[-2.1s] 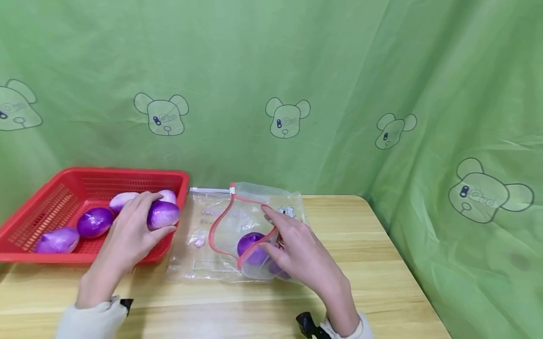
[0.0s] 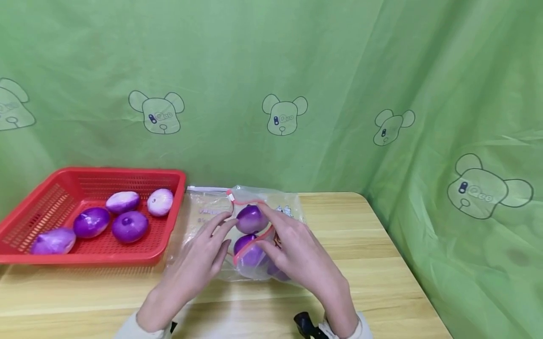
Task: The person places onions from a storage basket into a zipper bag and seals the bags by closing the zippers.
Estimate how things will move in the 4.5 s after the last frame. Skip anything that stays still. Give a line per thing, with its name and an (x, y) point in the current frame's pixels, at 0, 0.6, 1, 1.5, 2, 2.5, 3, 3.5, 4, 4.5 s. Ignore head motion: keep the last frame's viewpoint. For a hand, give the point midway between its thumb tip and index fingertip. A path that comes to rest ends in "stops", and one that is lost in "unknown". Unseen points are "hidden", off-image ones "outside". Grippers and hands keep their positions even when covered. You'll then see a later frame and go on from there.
purple and white onion: (252, 218) (262, 216) (262, 218) stops
dark purple onion: (130, 227) (130, 227) (130, 227) (130, 227) (130, 227) (130, 227) (134, 223) (137, 228) (146, 234) (148, 235)
clear bag with red zipper: (259, 234) (250, 225) stops
left hand: (248, 229) (236, 225) (226, 219) (202, 210) (194, 209) (179, 210) (159, 216) (159, 226) (162, 230) (166, 231)

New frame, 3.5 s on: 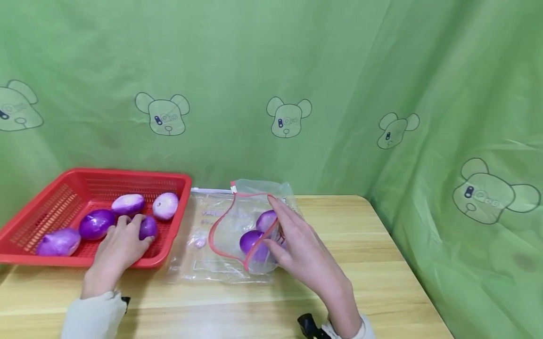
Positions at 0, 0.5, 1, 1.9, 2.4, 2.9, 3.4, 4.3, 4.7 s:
dark purple onion: (143, 229) (152, 235) (153, 236) (155, 222) (156, 211) (166, 206) (190, 209) (238, 234) (234, 237)
left hand: (164, 227) (166, 231) (170, 232) (172, 218) (176, 209) (187, 206) (208, 211) (252, 236) (253, 237)

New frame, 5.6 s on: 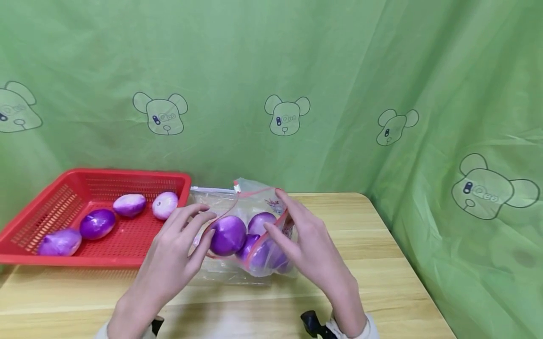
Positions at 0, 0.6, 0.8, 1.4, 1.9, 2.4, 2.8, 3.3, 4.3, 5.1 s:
dark purple onion: (227, 235) (290, 208) (287, 208) (291, 199) (289, 200) (286, 201) (283, 202) (283, 204) (280, 203) (275, 204)
pale purple onion: (165, 205) (165, 205) (165, 205) (165, 205) (165, 205) (170, 204) (167, 204) (160, 214) (172, 211) (201, 216)
clear bag with red zipper: (254, 230) (285, 217) (280, 218) (278, 212) (274, 214) (271, 215) (270, 217) (270, 219) (266, 218) (259, 221)
left hand: (229, 223) (235, 227) (233, 225) (201, 212) (183, 211) (182, 211) (187, 207) (182, 211) (189, 208) (222, 216)
right hand: (286, 206) (327, 190) (322, 190) (315, 190) (306, 193) (300, 195) (298, 196) (301, 196) (297, 197) (288, 200)

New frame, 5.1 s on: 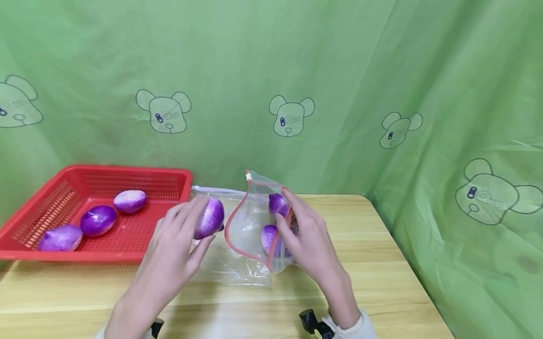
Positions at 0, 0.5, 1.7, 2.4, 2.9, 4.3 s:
pale purple onion: (208, 218) (240, 233) (273, 292) (280, 284) (280, 242) (313, 260)
clear bag with red zipper: (263, 222) (259, 233) (270, 266) (278, 265) (274, 239) (289, 244)
left hand: (225, 217) (254, 235) (246, 224) (242, 229) (231, 222) (233, 226)
right hand: (293, 201) (282, 207) (302, 222) (295, 289) (324, 241) (253, 223)

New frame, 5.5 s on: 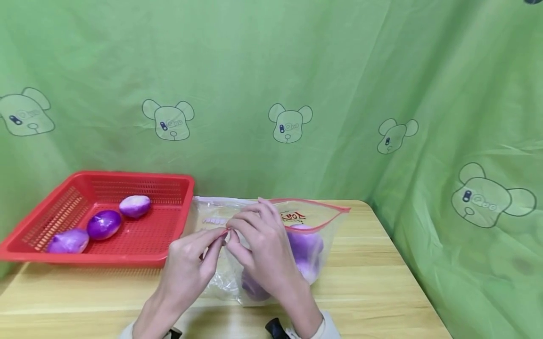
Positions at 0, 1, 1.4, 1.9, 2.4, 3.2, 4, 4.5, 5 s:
pale purple onion: (305, 270) hidden hidden (286, 271) (288, 264) (279, 271) (261, 272) (268, 266) (318, 276)
clear bag with red zipper: (284, 250) (281, 248) (276, 248) (270, 252) (264, 254) (255, 258) (243, 256) (252, 249) (297, 255)
left hand: (239, 233) (238, 232) (238, 233) (236, 233) (233, 231) (219, 224) (201, 217) (208, 218) (242, 225)
right hand: (244, 227) (256, 222) (262, 219) (274, 214) (289, 207) (304, 203) (317, 204) (329, 199) (370, 194)

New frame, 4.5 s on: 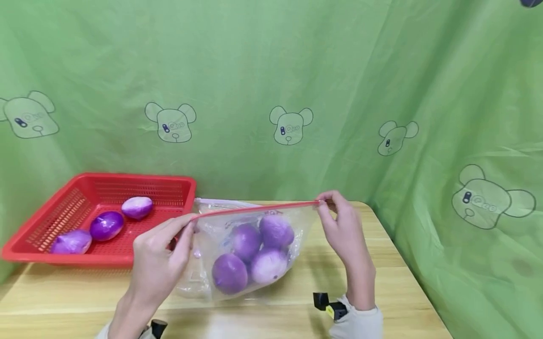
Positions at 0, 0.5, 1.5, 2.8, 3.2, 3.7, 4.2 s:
pale purple onion: (269, 266) (319, 277) (341, 234) (341, 239) stops
clear bag with red zipper: (253, 249) (301, 256) (325, 238) (337, 244) stops
clear bag with white zipper: (212, 248) (212, 248) (227, 251) (223, 249) (238, 238) (249, 223) (246, 215)
left hand: (210, 218) (244, 226) (248, 285) (247, 282) (248, 264) (237, 236) (218, 214)
right hand: (330, 200) (370, 195) (351, 198) (277, 236) (289, 223) (297, 207) (305, 202)

